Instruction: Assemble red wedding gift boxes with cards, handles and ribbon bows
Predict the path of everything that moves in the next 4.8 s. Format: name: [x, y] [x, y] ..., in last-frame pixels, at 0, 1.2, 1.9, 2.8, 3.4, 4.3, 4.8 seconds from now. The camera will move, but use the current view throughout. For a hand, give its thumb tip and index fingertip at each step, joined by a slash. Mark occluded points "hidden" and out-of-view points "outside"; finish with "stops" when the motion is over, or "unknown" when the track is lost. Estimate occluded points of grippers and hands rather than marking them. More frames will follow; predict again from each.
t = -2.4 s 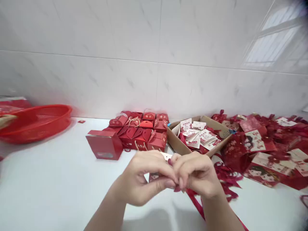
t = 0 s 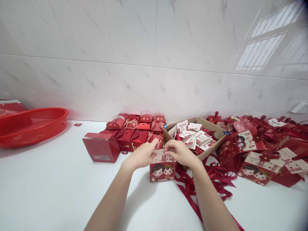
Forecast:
red and cream gift box with cartoon couple: [163, 167] [165, 162] [152, 154] [170, 166] [167, 153] [160, 151] [160, 150]
dark red strap handle: hidden [173, 153] [162, 145] [188, 147] [189, 156] [183, 161] [183, 163]
left hand: [154, 153]/[157, 150] [167, 158]/[163, 150] [151, 139]/[146, 141] [169, 161]/[169, 159] [169, 167]/[177, 171] [167, 164]/[169, 171] [167, 165]/[170, 173]
right hand: [167, 153]/[166, 154] [169, 155]/[177, 159] [164, 153]/[166, 141] [193, 145]/[208, 145] [189, 154]/[187, 148] [181, 163]/[174, 160] [182, 164]/[173, 165]

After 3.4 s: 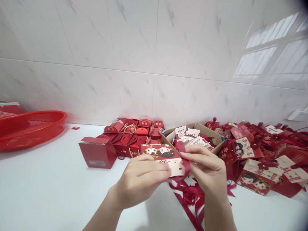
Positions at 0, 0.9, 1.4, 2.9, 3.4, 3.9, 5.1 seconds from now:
red and cream gift box with cartoon couple: [163, 158] [155, 155] [155, 155] [153, 159] [155, 159] [159, 166] [277, 208]
dark red strap handle: [185, 162] [177, 166] [176, 168] [173, 176] [172, 169] [170, 165] outside
left hand: [165, 173]/[172, 177] [163, 170]/[165, 178] [162, 171]/[165, 179] [160, 171]/[164, 172] [161, 164]/[163, 164] [158, 160]/[165, 159] [156, 164]/[152, 141]
right hand: [185, 160]/[182, 154] [177, 169]/[170, 166] [177, 171]/[168, 171] [171, 177]/[165, 162] [175, 169]/[166, 164] [167, 168]/[166, 162] [287, 201]/[298, 204]

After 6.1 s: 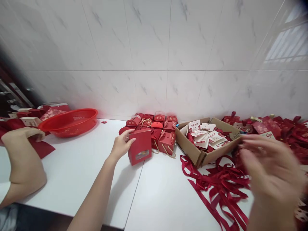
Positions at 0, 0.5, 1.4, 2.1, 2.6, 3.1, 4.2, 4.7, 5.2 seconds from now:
red gift box with clear window: [140, 146] [172, 137] [172, 135] [182, 142] [172, 139] [182, 136] [180, 132] [201, 129] [202, 131]
yellow and white snack packet: hidden hidden hidden hidden hidden hidden hidden [147, 120] [149, 126]
left hand: [136, 137]/[134, 130] [158, 128]/[153, 122] [154, 134]/[156, 132] [173, 160]/[172, 133] [176, 161]/[174, 133] [171, 148]/[181, 143] [168, 137]/[169, 141] [141, 122]/[137, 126] [141, 122]/[138, 126]
right hand: [227, 151]/[229, 142] [185, 137]/[178, 132] [191, 140]/[182, 138] [196, 129]/[188, 127] unknown

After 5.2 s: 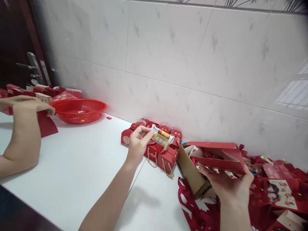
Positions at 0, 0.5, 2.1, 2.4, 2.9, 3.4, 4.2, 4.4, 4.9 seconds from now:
red gift box with clear window: [216, 158] [218, 161] [192, 166] [190, 164] [190, 165] [182, 154] [179, 173] [178, 178] [192, 186]
yellow and white snack packet: [162, 137] [152, 160] [175, 198] [190, 205] [173, 161] hidden hidden hidden hidden
left hand: [155, 130]/[150, 133] [161, 153]/[158, 146] [162, 200]/[171, 196] [175, 203]/[200, 201] [159, 162]/[168, 154] [169, 163]/[167, 161] [171, 159]/[166, 148] [172, 164]/[168, 163] [180, 173]/[183, 178]
right hand: [241, 165]/[226, 155] [239, 168]/[226, 154] [216, 160]/[202, 152] [214, 160]/[198, 152] [212, 159]/[194, 150] [189, 157]/[172, 156] [191, 165]/[189, 157] [183, 175]/[179, 168] [232, 161]/[229, 157]

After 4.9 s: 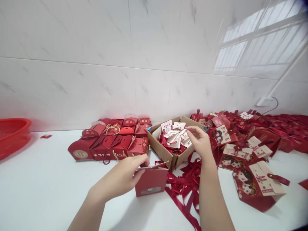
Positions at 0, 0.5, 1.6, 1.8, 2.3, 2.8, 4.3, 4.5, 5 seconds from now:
red gift box with clear window: [152, 180] [153, 188] [143, 196] stops
gold strap handle: hidden hidden [154, 149] [148, 148] [141, 156] [142, 160] [143, 179] [143, 176] [151, 182]
left hand: [142, 169]/[147, 172] [142, 183]/[149, 186] [145, 154]/[155, 156] [146, 155]/[154, 156] [144, 157]/[147, 170] [143, 157]/[142, 169] [142, 161]/[144, 174] [141, 162]/[142, 176] [142, 180]/[144, 189]
right hand: [188, 132]/[186, 129] [175, 148]/[183, 153] [165, 150]/[156, 145] [161, 151]/[150, 148] [147, 166]/[139, 160] [148, 158]/[142, 154] [147, 157]/[143, 159] [147, 159]/[143, 159] [147, 175]/[148, 175]

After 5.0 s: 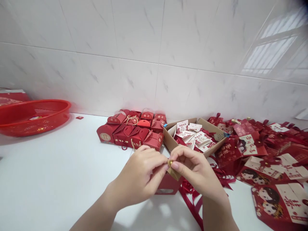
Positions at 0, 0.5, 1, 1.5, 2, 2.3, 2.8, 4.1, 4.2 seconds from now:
red gift box with clear window: [168, 182] [166, 173] [165, 170] [164, 167] [164, 168] [165, 171] stops
gold strap handle: [173, 171] [187, 169] [176, 165] [175, 166] [178, 159] [176, 159] hidden hidden hidden
left hand: [165, 167]/[165, 175] [157, 158]/[161, 160] [158, 157]/[159, 160] [158, 153]/[156, 154] [161, 157]/[156, 157] [163, 157]/[156, 160] [165, 159]/[161, 159] [169, 156]/[165, 163] [163, 160]/[161, 165]
right hand: [172, 164]/[171, 164] [191, 176]/[194, 181] [177, 165]/[181, 169] [176, 167]/[182, 170] [180, 159]/[183, 162] [179, 160]/[180, 162] [180, 151]/[182, 154] [180, 169]/[184, 173] [179, 171]/[183, 174]

